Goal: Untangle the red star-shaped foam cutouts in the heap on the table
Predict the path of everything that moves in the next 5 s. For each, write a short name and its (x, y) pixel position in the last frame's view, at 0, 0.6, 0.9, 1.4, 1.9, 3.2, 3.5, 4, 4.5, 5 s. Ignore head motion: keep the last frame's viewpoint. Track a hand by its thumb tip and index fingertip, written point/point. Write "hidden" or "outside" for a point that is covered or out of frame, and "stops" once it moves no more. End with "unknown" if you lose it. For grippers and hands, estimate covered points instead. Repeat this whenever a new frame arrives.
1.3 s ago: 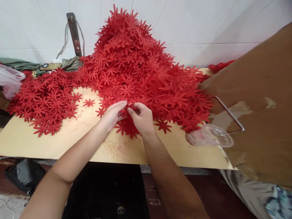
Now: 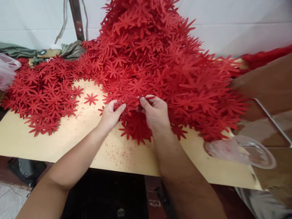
red star-shaped foam cutout: hidden hidden hidden hidden hidden hidden (154, 96) (164, 80) hidden hidden
left hand: (127, 104)/(124, 104) (133, 106)/(127, 102) (133, 107)/(127, 102) (133, 105)/(127, 105) (131, 104)/(126, 105) (129, 99)/(129, 99) (129, 104)/(128, 103) (131, 103)/(126, 108) (131, 106)/(129, 105) (133, 103)/(127, 105)
right hand: (140, 96)/(142, 100) (131, 101)/(133, 102) (134, 100)/(134, 101) (134, 100)/(136, 107) (128, 103)/(131, 112) (144, 96)/(141, 102) (145, 94)/(145, 104) (141, 99)/(141, 90) (142, 96)/(141, 102) (132, 104)/(133, 113)

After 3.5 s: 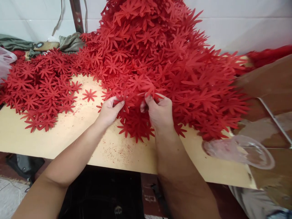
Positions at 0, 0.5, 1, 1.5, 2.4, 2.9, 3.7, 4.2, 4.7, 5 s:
stack of red star-shaped foam cutouts: (127, 100) (127, 104) (130, 102) (128, 103) (132, 100) (124, 96) (130, 102) (130, 103) (121, 93) (130, 99)
red star-shaped foam cutout: (154, 93) (165, 76) hidden hidden hidden hidden hidden hidden hidden hidden
left hand: (128, 101)/(126, 100) (130, 99)/(124, 105) (130, 103)/(127, 102) (131, 100)/(126, 102) (133, 99)/(124, 101) (123, 96)/(120, 100) (137, 108)/(129, 106) (139, 107)/(128, 103) (122, 93)/(116, 100) (131, 99)/(123, 103)
right hand: (145, 90)/(144, 101) (140, 96)/(141, 86) (141, 93)/(140, 100) (130, 101)/(131, 110) (138, 96)/(139, 106) (135, 100)/(137, 104) (135, 98)/(135, 103) (134, 98)/(133, 108) (145, 92)/(144, 106) (141, 93)/(150, 109)

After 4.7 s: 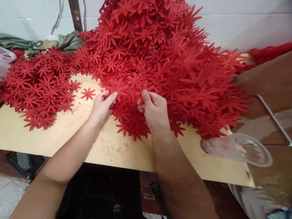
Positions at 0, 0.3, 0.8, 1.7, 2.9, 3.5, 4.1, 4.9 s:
stack of red star-shaped foam cutouts: (119, 91) (127, 97) (125, 97) (131, 98) (119, 92) (128, 99) (123, 99) (131, 103)
left hand: (120, 91)/(113, 98) (128, 97)/(120, 101) (124, 99)/(123, 96) (128, 96)/(124, 95) (118, 88)/(112, 95) (126, 95)/(119, 99) (124, 96)/(119, 100) (135, 103)/(128, 105)
right hand: (142, 89)/(142, 104) (137, 91)/(147, 107) (145, 90)/(146, 90) (134, 94)/(141, 106) (148, 87)/(147, 99) (133, 94)/(139, 103) (143, 91)/(147, 87) (130, 98)/(132, 97)

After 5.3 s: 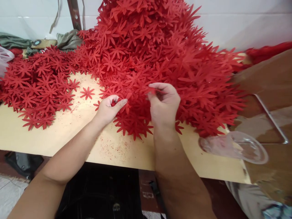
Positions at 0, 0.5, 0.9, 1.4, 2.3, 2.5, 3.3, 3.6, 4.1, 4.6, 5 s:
stack of red star-shaped foam cutouts: (123, 103) (125, 100) (128, 99) (127, 98) (120, 104) (122, 103) (131, 100) (118, 97) (124, 98) (122, 99) (129, 99)
left hand: (129, 99)/(119, 107) (129, 94)/(122, 105) (130, 96)/(123, 101) (127, 99)/(126, 96) (126, 97)/(119, 103) (127, 94)/(119, 105) (132, 99)/(127, 96) (124, 95)/(119, 92) (124, 95)/(124, 93) (127, 98)/(121, 104) (130, 102)/(127, 100)
right hand: (147, 88)/(149, 86) (125, 99)/(126, 99) (158, 80)/(151, 97) (170, 79)/(140, 92) (121, 101)/(121, 94) (122, 100)/(122, 97) (137, 91)/(136, 108) (152, 86)/(149, 89) (126, 96)/(128, 99) (127, 98)/(127, 93) (136, 90)/(136, 96)

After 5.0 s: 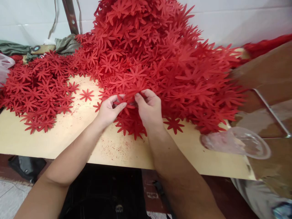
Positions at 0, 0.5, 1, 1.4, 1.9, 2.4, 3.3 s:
stack of red star-shaped foam cutouts: (128, 99) (122, 101) (126, 103) (123, 103) (122, 102) (127, 107) (136, 102)
left hand: (129, 102)/(126, 100) (125, 95)/(117, 107) (130, 102)/(124, 105) (127, 96)/(118, 108) (126, 97)/(119, 108) (130, 95)/(125, 111) (144, 93)/(134, 107)
right hand: (134, 91)/(135, 96) (142, 88)/(130, 97) (146, 87)/(147, 92) (122, 101)/(124, 100) (145, 87)/(149, 84) (125, 101)/(125, 100) (159, 83)/(161, 89)

